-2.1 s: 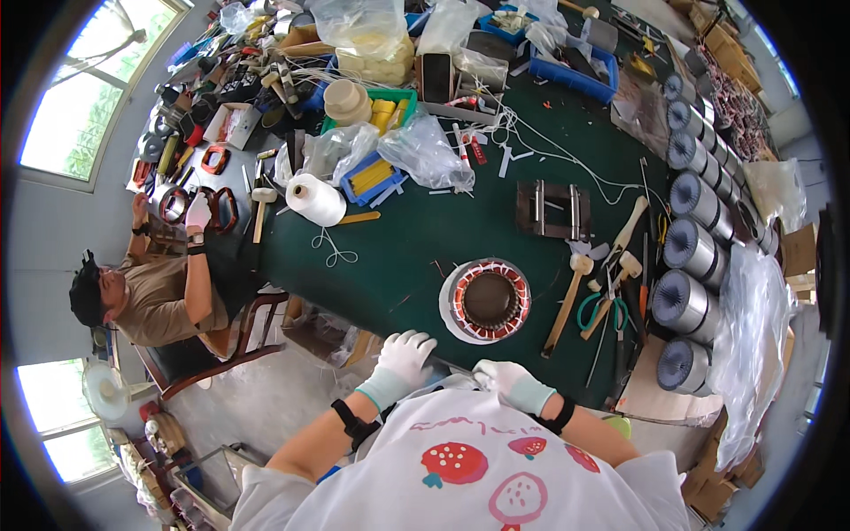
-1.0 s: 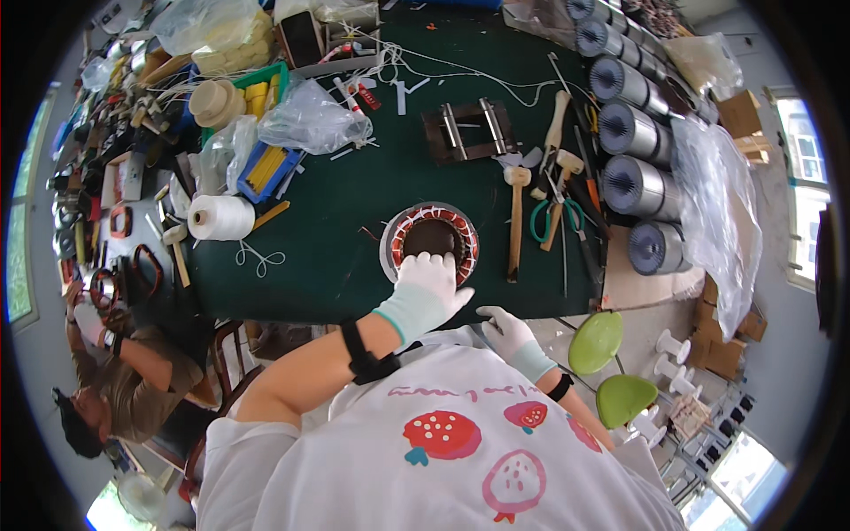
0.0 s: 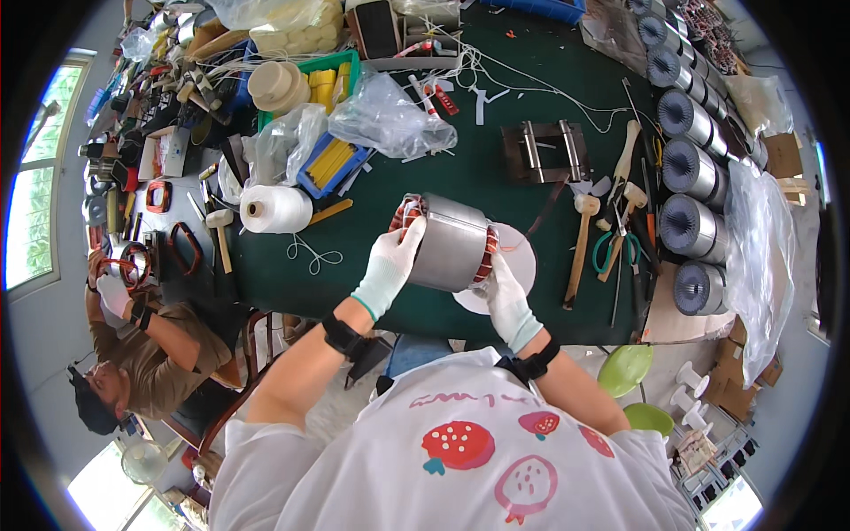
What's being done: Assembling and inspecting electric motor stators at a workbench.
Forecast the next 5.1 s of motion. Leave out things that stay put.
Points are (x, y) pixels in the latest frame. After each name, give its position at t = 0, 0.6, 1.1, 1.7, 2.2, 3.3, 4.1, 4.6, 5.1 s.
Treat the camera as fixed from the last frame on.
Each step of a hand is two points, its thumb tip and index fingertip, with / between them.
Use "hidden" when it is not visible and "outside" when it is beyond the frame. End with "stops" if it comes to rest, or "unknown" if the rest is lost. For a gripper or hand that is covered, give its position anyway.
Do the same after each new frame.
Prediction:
steel motor stator with copper windings: (446, 243) (379, 303) (373, 275) (376, 283) (478, 304) (494, 289) (505, 279) (504, 277) (515, 324)
flat yellow stick tool: (331, 211) (331, 211) (331, 211) (331, 211) (331, 211) (331, 211) (331, 211) (345, 233) (476, 383)
left hand: (424, 226)/(420, 252) (342, 277)/(367, 290) (331, 253)/(350, 259) (333, 270)/(355, 275) (441, 281)/(452, 295) (458, 269)/(452, 267) (425, 250)/(417, 244) (371, 220)/(374, 215) (478, 346)/(484, 342)
right hand: (501, 255)/(474, 256) (410, 291)/(406, 299) (523, 309)/(514, 312) (413, 280)/(407, 288) (504, 316)/(491, 321) (588, 349)/(576, 345) (548, 337)/(544, 323) (530, 303)/(558, 265) (519, 359)/(537, 318)

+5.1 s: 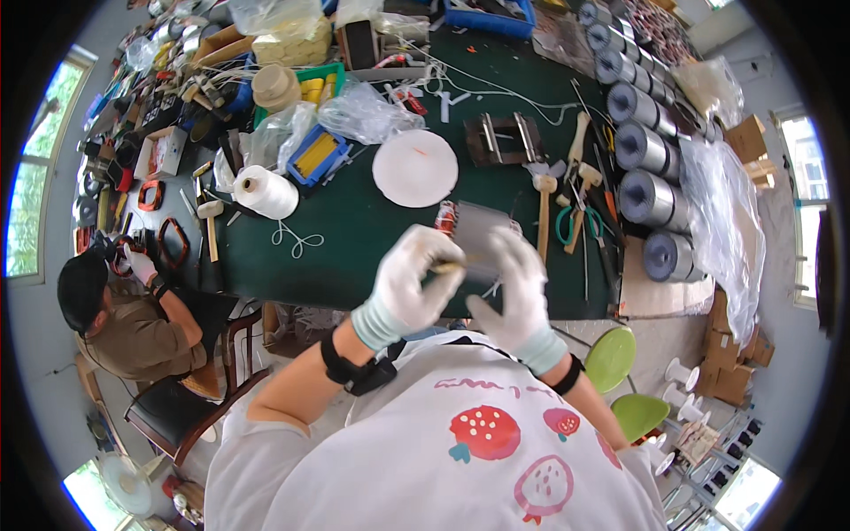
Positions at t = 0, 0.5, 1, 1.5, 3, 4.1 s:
steel motor stator with copper windings: (478, 236) (460, 234) (429, 242) (423, 246) (407, 261) (398, 263)
flat yellow stick tool: (446, 267) (550, 282) (553, 266) (510, 234) (489, 271) (484, 272)
left hand: (448, 265)/(452, 254) (413, 239)/(402, 223) (383, 235)/(379, 226) (372, 242)/(366, 233) (365, 254)/(357, 243) (353, 286)/(346, 264)
right hand: (491, 291)/(499, 239) (539, 291)/(535, 282) (548, 274)/(543, 274) (496, 249)/(501, 233) (486, 283)/(484, 293) (486, 295)/(482, 295)

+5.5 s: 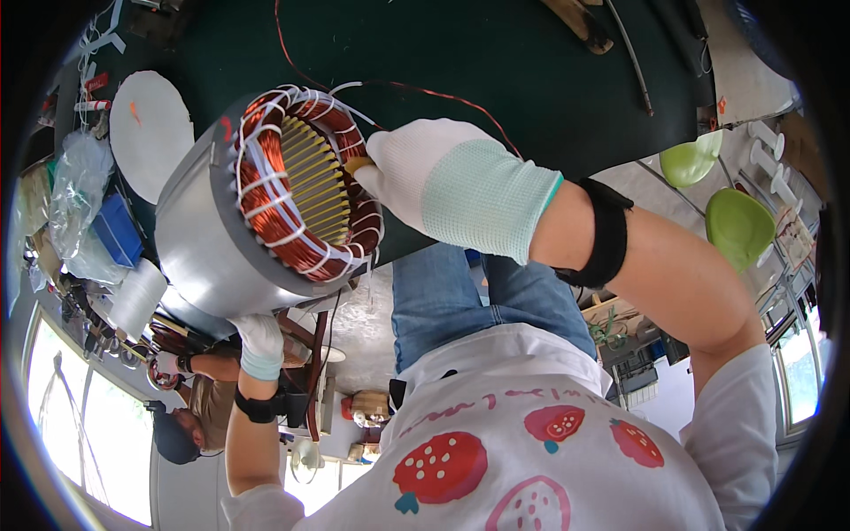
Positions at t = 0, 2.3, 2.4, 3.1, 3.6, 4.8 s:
steel motor stator with copper windings: (268, 203) (251, 183) (252, 183) (252, 185) hidden (243, 165)
flat yellow stick tool: (357, 166) (339, 140) (338, 140) (336, 126) (325, 130) (319, 116)
left hand: (213, 307)/(224, 264) (181, 295)/(192, 256) stops
right hand: (380, 184)/(397, 180) (377, 161)/(381, 158) (376, 160)/(380, 157) (344, 135)/(377, 144) (368, 158)/(374, 149) (367, 146)/(368, 139)

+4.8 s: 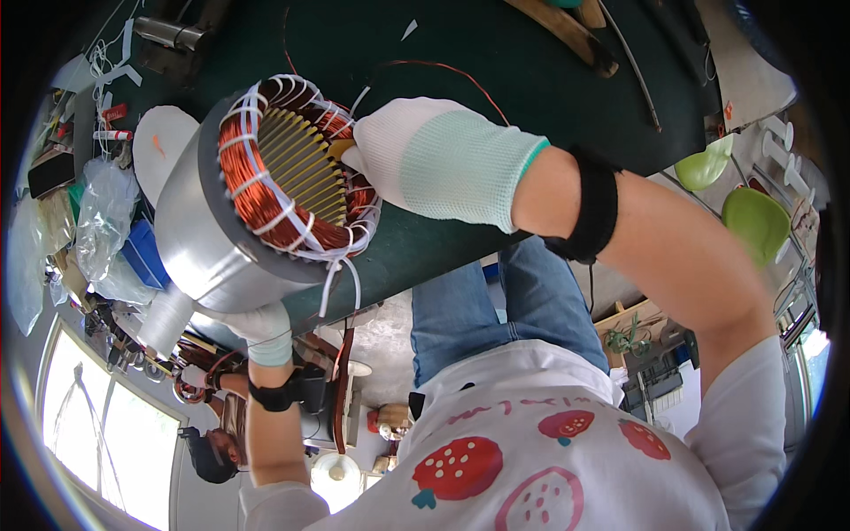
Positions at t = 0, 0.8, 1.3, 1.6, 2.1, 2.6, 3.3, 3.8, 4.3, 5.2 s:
steel motor stator with copper windings: (266, 194) (305, 251) (332, 285) (329, 282) (322, 277) (317, 273) (306, 254) hidden hidden (297, 244)
flat yellow stick tool: (340, 150) (416, 262) (409, 263) (408, 258) (400, 250) (399, 244) (401, 227) (392, 235) (387, 228) (380, 223)
right hand: (389, 179)/(389, 170) (427, 262)/(467, 286) (417, 280)/(449, 281) (405, 265)/(439, 276) (425, 271)/(439, 271) (430, 272)/(437, 267) (417, 242)/(453, 261) (408, 234)/(438, 248) (416, 241)/(433, 242) (396, 231)/(421, 232)

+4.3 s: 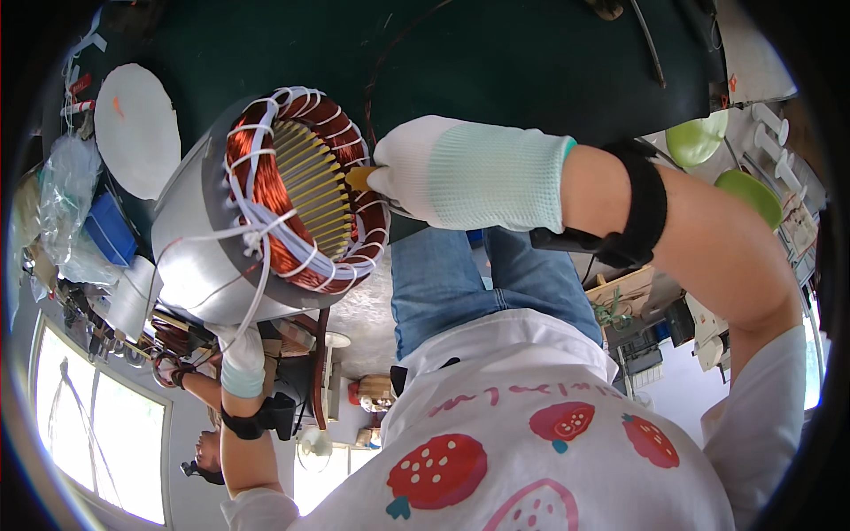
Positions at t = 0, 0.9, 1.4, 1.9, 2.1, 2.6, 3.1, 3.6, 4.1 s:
steel motor stator with copper windings: hidden (268, 204) (258, 190) (254, 185) (256, 182) (245, 184) (249, 181) (252, 178) (246, 173)
flat yellow stick tool: (360, 178) (351, 171) (342, 157) (338, 147) (340, 144) (330, 144) (329, 134) (328, 128) (324, 120)
right hand: (391, 191)/(411, 194) (368, 178)/(397, 182) (354, 157)/(383, 169) (354, 153)/(383, 170) (358, 158)/(379, 164) (356, 159)/(378, 159) (336, 141)/(364, 153) (339, 133)/(365, 142) (372, 140)/(381, 145)

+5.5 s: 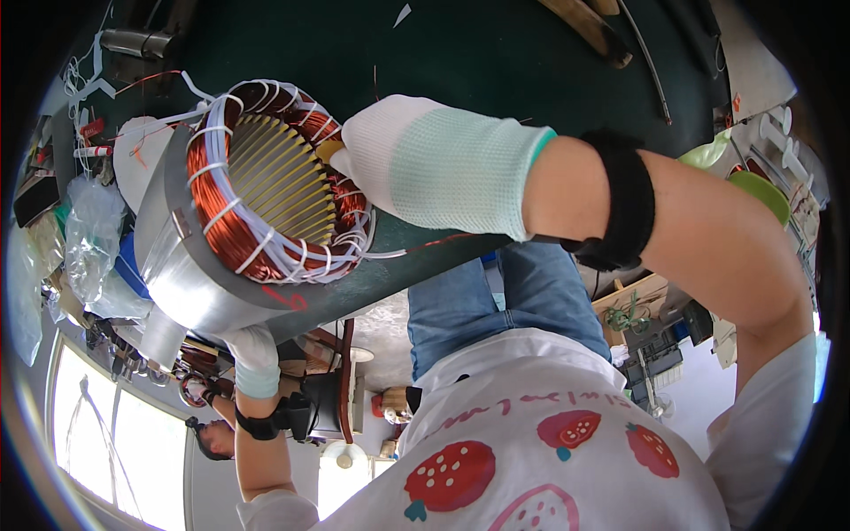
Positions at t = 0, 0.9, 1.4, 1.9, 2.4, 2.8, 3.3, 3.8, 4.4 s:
steel motor stator with copper windings: (252, 206) (289, 252) (300, 274) (291, 262) (282, 250) (279, 249) stops
flat yellow stick tool: (328, 153) (374, 251) (393, 267) (389, 267) (383, 256) (382, 257) (378, 254) (362, 243) (365, 245)
left hand: (199, 332)/(212, 284) (245, 332)/(208, 310) (256, 361)/(258, 325) unknown
right hand: (375, 179)/(376, 175) (384, 263)/(418, 268) (403, 271)/(427, 303) (395, 275)/(431, 291) (397, 259)/(420, 266) (394, 268)/(420, 275) (389, 259)/(403, 261) (395, 260)/(382, 248) (373, 263)/(392, 258)

